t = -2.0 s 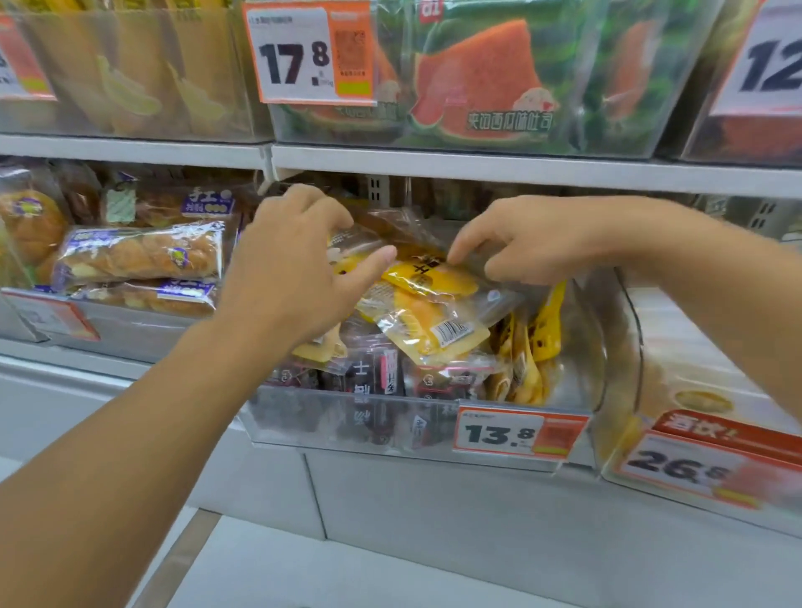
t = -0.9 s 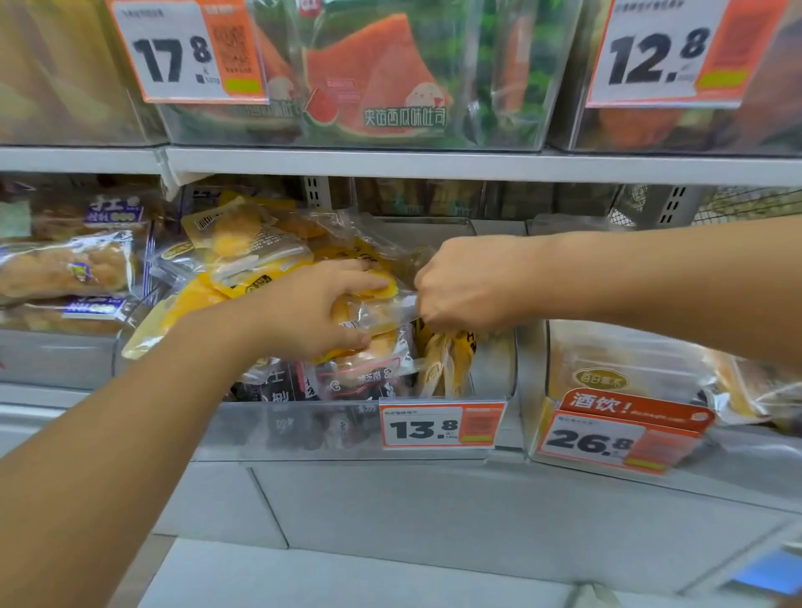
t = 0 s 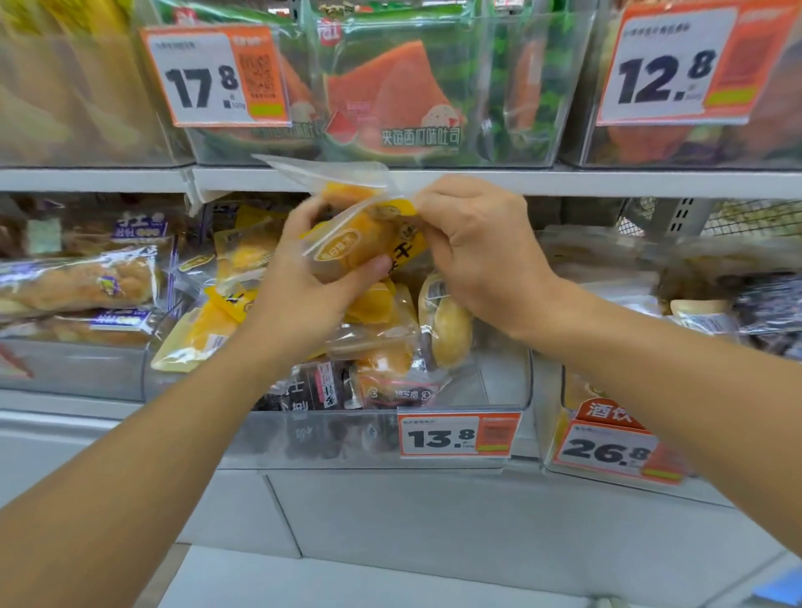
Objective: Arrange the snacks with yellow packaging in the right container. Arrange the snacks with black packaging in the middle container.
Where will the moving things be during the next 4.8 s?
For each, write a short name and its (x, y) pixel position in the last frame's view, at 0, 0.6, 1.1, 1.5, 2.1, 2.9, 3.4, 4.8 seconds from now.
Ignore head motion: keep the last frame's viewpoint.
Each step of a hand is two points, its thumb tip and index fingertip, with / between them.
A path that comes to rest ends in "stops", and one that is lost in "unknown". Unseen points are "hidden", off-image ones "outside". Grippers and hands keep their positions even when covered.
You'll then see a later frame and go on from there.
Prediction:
bunch of yellow dried mango packets: (360, 226) (321, 271) (324, 255) (333, 230) (349, 237) (346, 238) (389, 249) (389, 249)
left hand: (389, 262)/(356, 202) (268, 283)/(287, 219) (346, 325)/(327, 260) (327, 258)/(317, 233) (344, 266)/(324, 242) (331, 275)/(328, 240) (362, 300)/(359, 261) (750, 338)/(726, 251)
right hand: (429, 213)/(422, 228) (377, 262)/(364, 271) (375, 246)/(354, 232) (320, 268)/(344, 226) (362, 264)/(364, 223) (373, 256)/(352, 265) (449, 289)/(417, 259) (773, 328)/(738, 282)

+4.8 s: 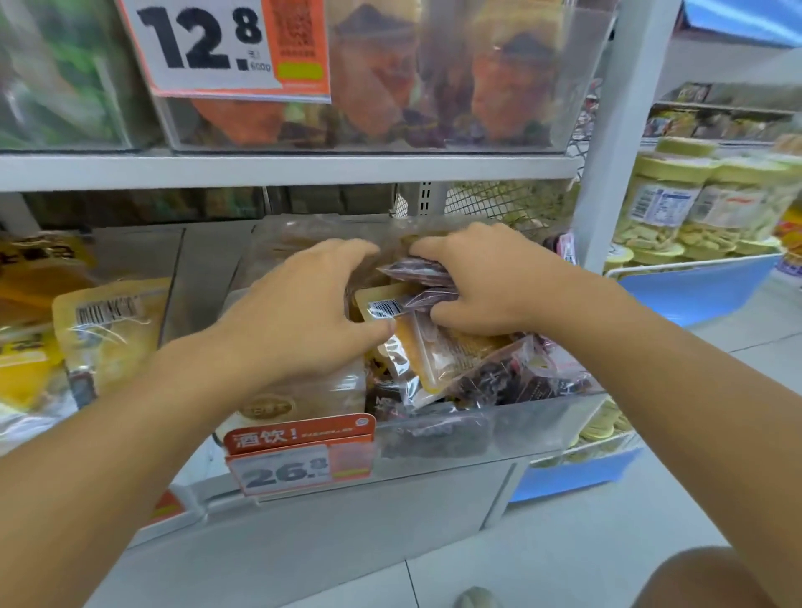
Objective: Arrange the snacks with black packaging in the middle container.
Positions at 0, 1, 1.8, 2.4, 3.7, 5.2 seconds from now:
bunch of black snack packets: (420, 283) (417, 258) (154, 229) outside (74, 420) (74, 420)
left hand: (402, 320)/(386, 235) (409, 286)/(399, 221) (98, 235)/(52, 168) outside (160, 380)/(159, 283) (440, 319)/(445, 319)
right hand: (430, 304)/(411, 262) (469, 301)/(451, 260) (300, 261)/(258, 175) outside (396, 386)/(371, 305) (523, 376)/(520, 245)

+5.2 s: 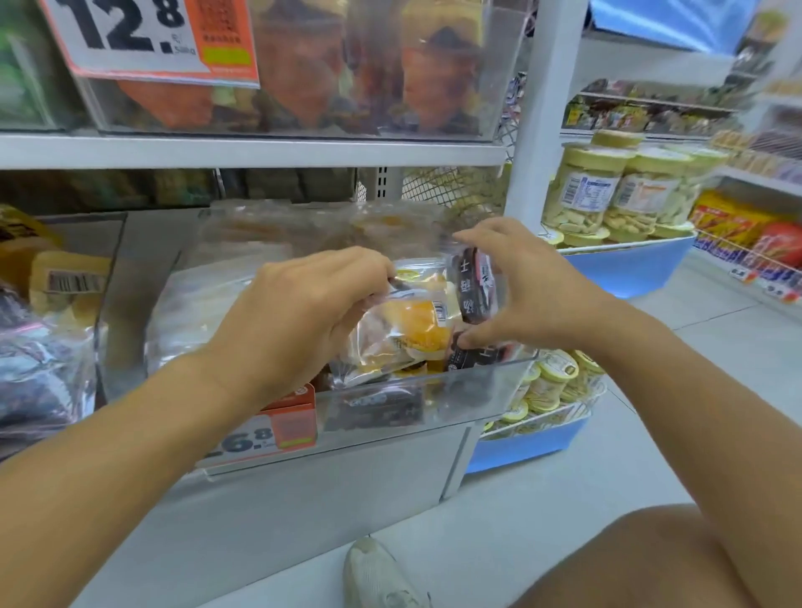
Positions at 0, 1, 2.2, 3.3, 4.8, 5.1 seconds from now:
black snack packet: (474, 286) (193, 198) outside stops
black snack packet with pink stripe: hidden hidden hidden (371, 380) (251, 247) (68, 247)
yellow mango packet with barcode: (401, 328) (401, 328) (401, 328) (433, 285) (416, 345) (416, 345)
left hand: (373, 294)/(378, 294) outside outside/(15, 240) (329, 273)/(360, 266) (219, 209)/(193, 190) (17, 208)/(36, 225)
right hand: (456, 347)/(455, 228) (232, 218)/(161, 151) (153, 253)/(114, 252) (429, 297)/(446, 256) (186, 186)/(200, 210) (11, 180)/(45, 230)

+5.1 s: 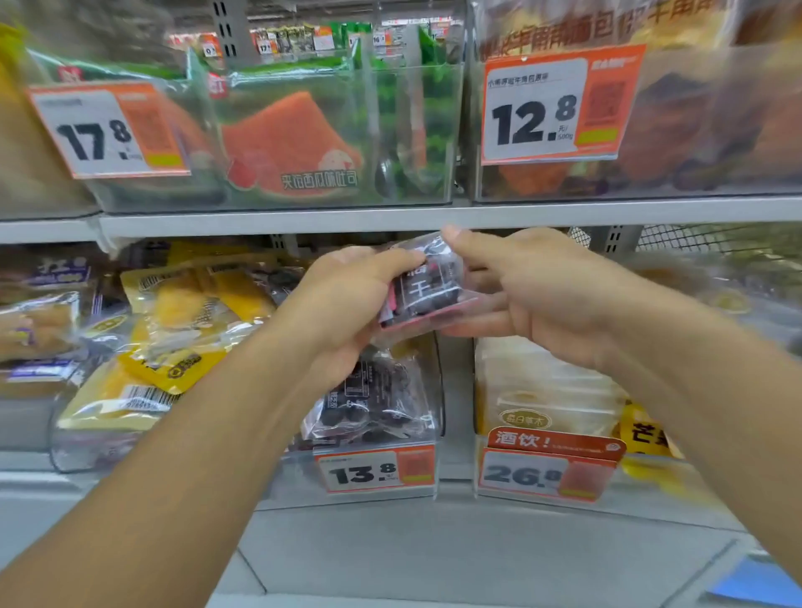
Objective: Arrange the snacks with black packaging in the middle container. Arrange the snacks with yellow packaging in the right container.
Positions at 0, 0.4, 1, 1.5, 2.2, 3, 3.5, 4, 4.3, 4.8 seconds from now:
black snack packet with pink stripe: (424, 286) (325, 297) (315, 309) (272, 318) (272, 318) hidden hidden hidden hidden hidden
left hand: (422, 260)/(419, 270) (312, 270)/(290, 284) (300, 287)/(285, 279) (629, 365)/(596, 313) (601, 328)/(583, 290) (613, 335)/(565, 291) (645, 357)/(573, 319) (581, 331)/(587, 298) (580, 319)/(550, 283) (573, 293)/(570, 274)
right hand: (437, 242)/(428, 275) (298, 320)/(294, 262) (319, 331)/(308, 277) (614, 320)/(594, 286) (618, 318)/(611, 304) (596, 348)/(604, 306) (618, 333)/(647, 352) (627, 310)/(597, 248) (623, 289)/(592, 260) (597, 277)/(591, 265)

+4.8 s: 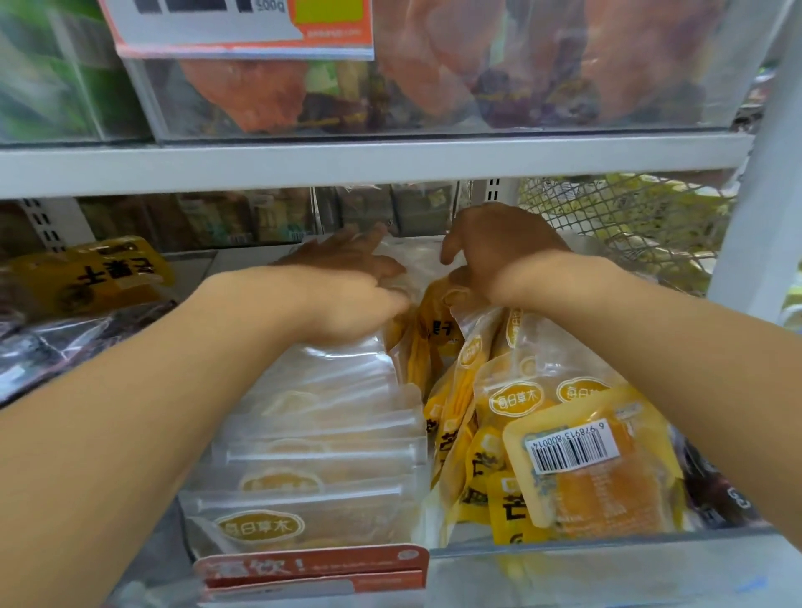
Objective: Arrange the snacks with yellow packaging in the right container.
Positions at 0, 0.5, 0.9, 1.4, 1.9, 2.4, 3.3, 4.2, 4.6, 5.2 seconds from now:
yellow dried mango packet: hidden (431, 334) (430, 338) (449, 292) (442, 313) (437, 351) (439, 355) (446, 311) (453, 344) (469, 468)
clear and yellow dried mango packet: (501, 429) (501, 429) (501, 429) (501, 429) (501, 429) (501, 429) (501, 429) (501, 429) (501, 429) (523, 470)
left hand: (412, 289)/(417, 266) (415, 295)/(422, 290) (430, 304)/(400, 306) (409, 273)/(422, 279) (431, 285)/(415, 295) (444, 332)/(425, 321) (432, 300)/(448, 299) (444, 342)/(418, 246) (450, 340)/(449, 310) (515, 345)/(500, 252)
right hand: (450, 267)/(444, 253) (443, 307)/(430, 287) (453, 328)/(464, 315) (490, 284)/(497, 282) (455, 303)/(464, 289) (464, 282)/(447, 249) (463, 286)/(465, 286) (501, 260)/(495, 265) (473, 282)/(462, 273) (542, 426)/(538, 386)

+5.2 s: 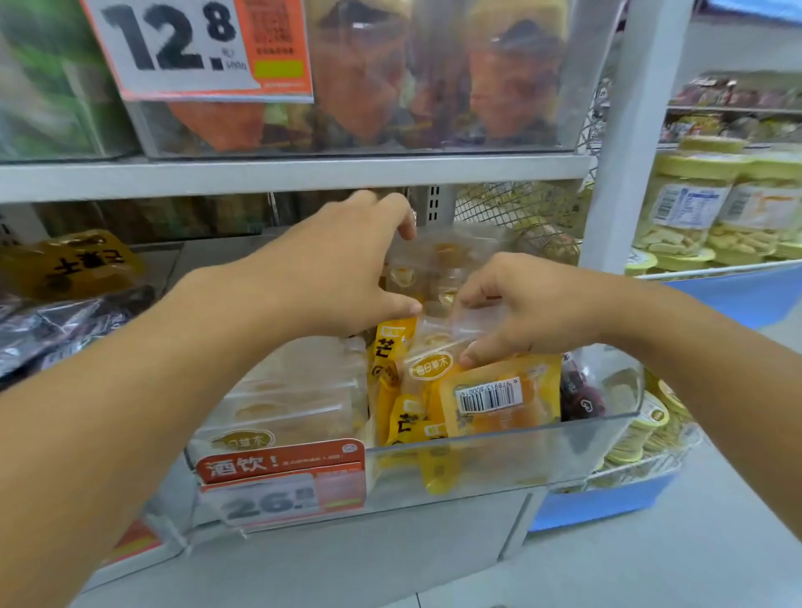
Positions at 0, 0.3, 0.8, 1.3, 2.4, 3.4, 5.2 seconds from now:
yellow mango packet with barcode: (499, 404) (499, 404) (499, 404) (499, 404) (477, 322) (475, 423) hidden
yellow dried mango packet: (393, 351) (393, 351) (393, 351) (393, 351) (393, 351) (398, 332) (379, 301)
clear and yellow dried mango packet: (426, 386) (449, 381) (451, 380) (477, 373) (449, 390) (426, 423) hidden
left hand: (429, 308)/(420, 240) (489, 327)/(446, 337) (442, 335)/(442, 323) (456, 331)/(439, 349) (418, 325)/(439, 316) (442, 293)/(419, 303) (411, 290)/(399, 304)
right hand: (452, 368)/(451, 341) (497, 346)/(488, 349) (494, 332)/(500, 320) (512, 378)/(514, 342) (543, 345)/(528, 335) (484, 391)/(515, 392) (406, 415)/(387, 380)

